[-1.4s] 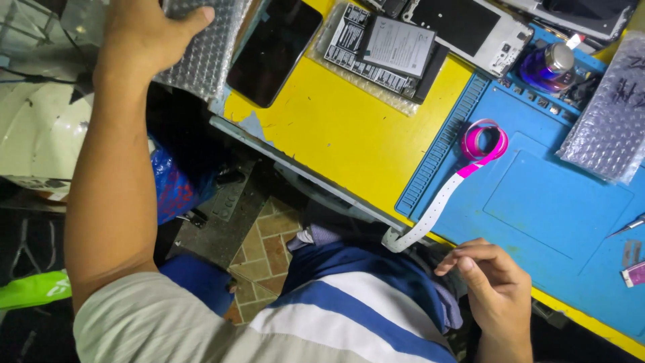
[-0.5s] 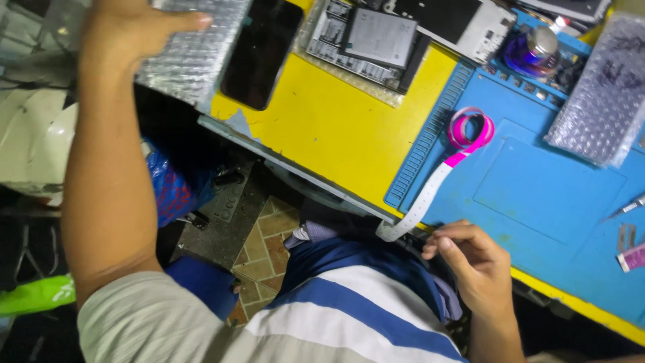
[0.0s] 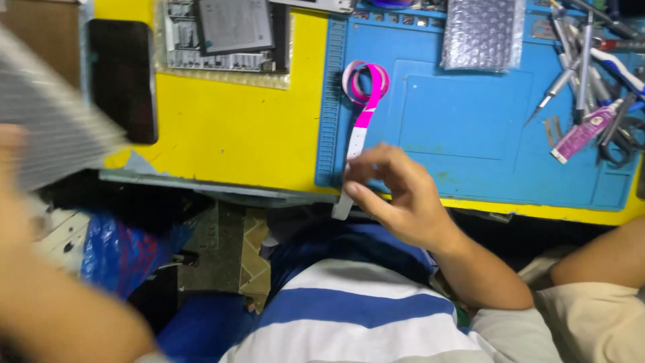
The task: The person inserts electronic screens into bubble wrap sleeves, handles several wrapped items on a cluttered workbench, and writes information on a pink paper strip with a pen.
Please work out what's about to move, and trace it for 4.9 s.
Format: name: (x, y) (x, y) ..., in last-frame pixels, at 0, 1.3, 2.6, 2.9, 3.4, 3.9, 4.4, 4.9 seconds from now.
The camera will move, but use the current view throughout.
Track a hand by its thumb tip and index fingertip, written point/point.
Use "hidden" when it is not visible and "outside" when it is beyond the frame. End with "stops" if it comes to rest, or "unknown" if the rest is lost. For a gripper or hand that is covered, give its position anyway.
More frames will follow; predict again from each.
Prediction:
clear ballpoint pen with black tip: (584, 66) (584, 66) (584, 66) (584, 66) (589, 62) (572, 135) (414, 97) (417, 100)
right hand: (346, 187)/(344, 159) (262, 188)/(256, 127) (365, 295)/(324, 283) (346, 289)/(322, 274) (565, 88)/(599, 71) (588, 149)/(572, 164) (381, 90)/(401, 77) (375, 100)/(404, 82)

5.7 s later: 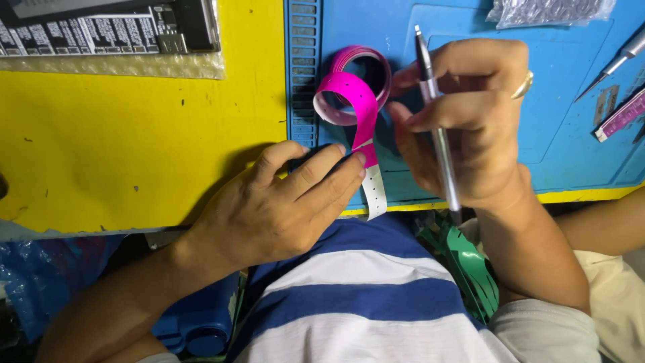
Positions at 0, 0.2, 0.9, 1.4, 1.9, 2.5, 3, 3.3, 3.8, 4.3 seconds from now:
pink and white paper strip roll: (363, 113) (363, 111) (363, 99) (368, 92) stops
clear ballpoint pen with black tip: (438, 126) (415, 112) (446, 205) (426, 198) (425, 198) (426, 200) (430, 200) stops
left hand: (354, 189)/(359, 167) (355, 189)/(357, 169) (337, 187)/(354, 164) (335, 191)/(355, 152) (336, 191)/(354, 154) (343, 189)/(355, 152) stops
right hand: (392, 105)/(424, 113) (381, 87)/(400, 95) (401, 190)/(428, 185) (387, 173)/(420, 191) (386, 173)/(427, 194) (385, 170)/(427, 196) (389, 173)/(431, 195) (388, 169)/(431, 195) stops

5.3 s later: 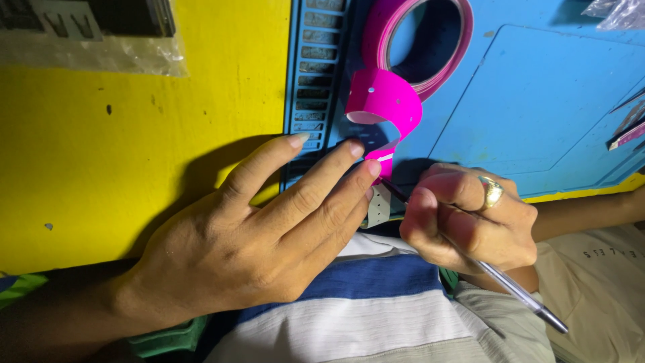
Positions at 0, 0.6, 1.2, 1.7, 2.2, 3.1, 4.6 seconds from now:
pink and white paper strip roll: (397, 96) (395, 98) (396, 98) (394, 96) (382, 110) (387, 119) (396, 90)
clear ballpoint pen with black tip: (473, 257) (475, 258) (479, 256) (479, 258) (547, 343) (486, 260) (466, 260)
left hand: (357, 230)/(376, 173) (358, 229)/(376, 174) (360, 227)/(374, 174) (358, 230)/(373, 177) (344, 234)/(365, 201) (344, 245)/(366, 219) (353, 229)/(366, 188)
right hand: (415, 190)/(460, 231) (416, 190)/(464, 233) (421, 189)/(460, 228) (422, 187)/(464, 228) (459, 314)/(469, 302) (403, 229)/(433, 229) (406, 195)/(443, 231)

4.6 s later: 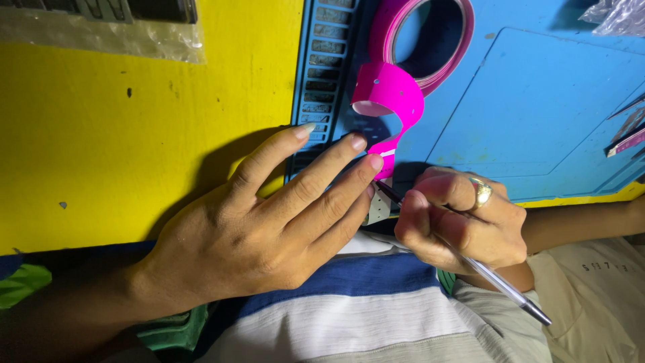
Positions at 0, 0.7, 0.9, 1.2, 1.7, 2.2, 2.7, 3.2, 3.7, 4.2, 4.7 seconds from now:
clear ballpoint pen with black tip: (463, 254) (466, 253) (467, 254) (469, 253) (469, 253) (472, 253) (481, 249) (476, 251) (479, 250) (478, 252) (556, 233)
right hand: (408, 191)/(442, 226) (409, 189)/(447, 226) (410, 189)/(451, 227) (410, 190)/(446, 226) (410, 189)/(451, 227) (415, 187)/(451, 225) (426, 185)/(472, 228) (418, 188)/(461, 226) (424, 185)/(465, 225) (422, 187)/(462, 225) (519, 197)/(538, 214)

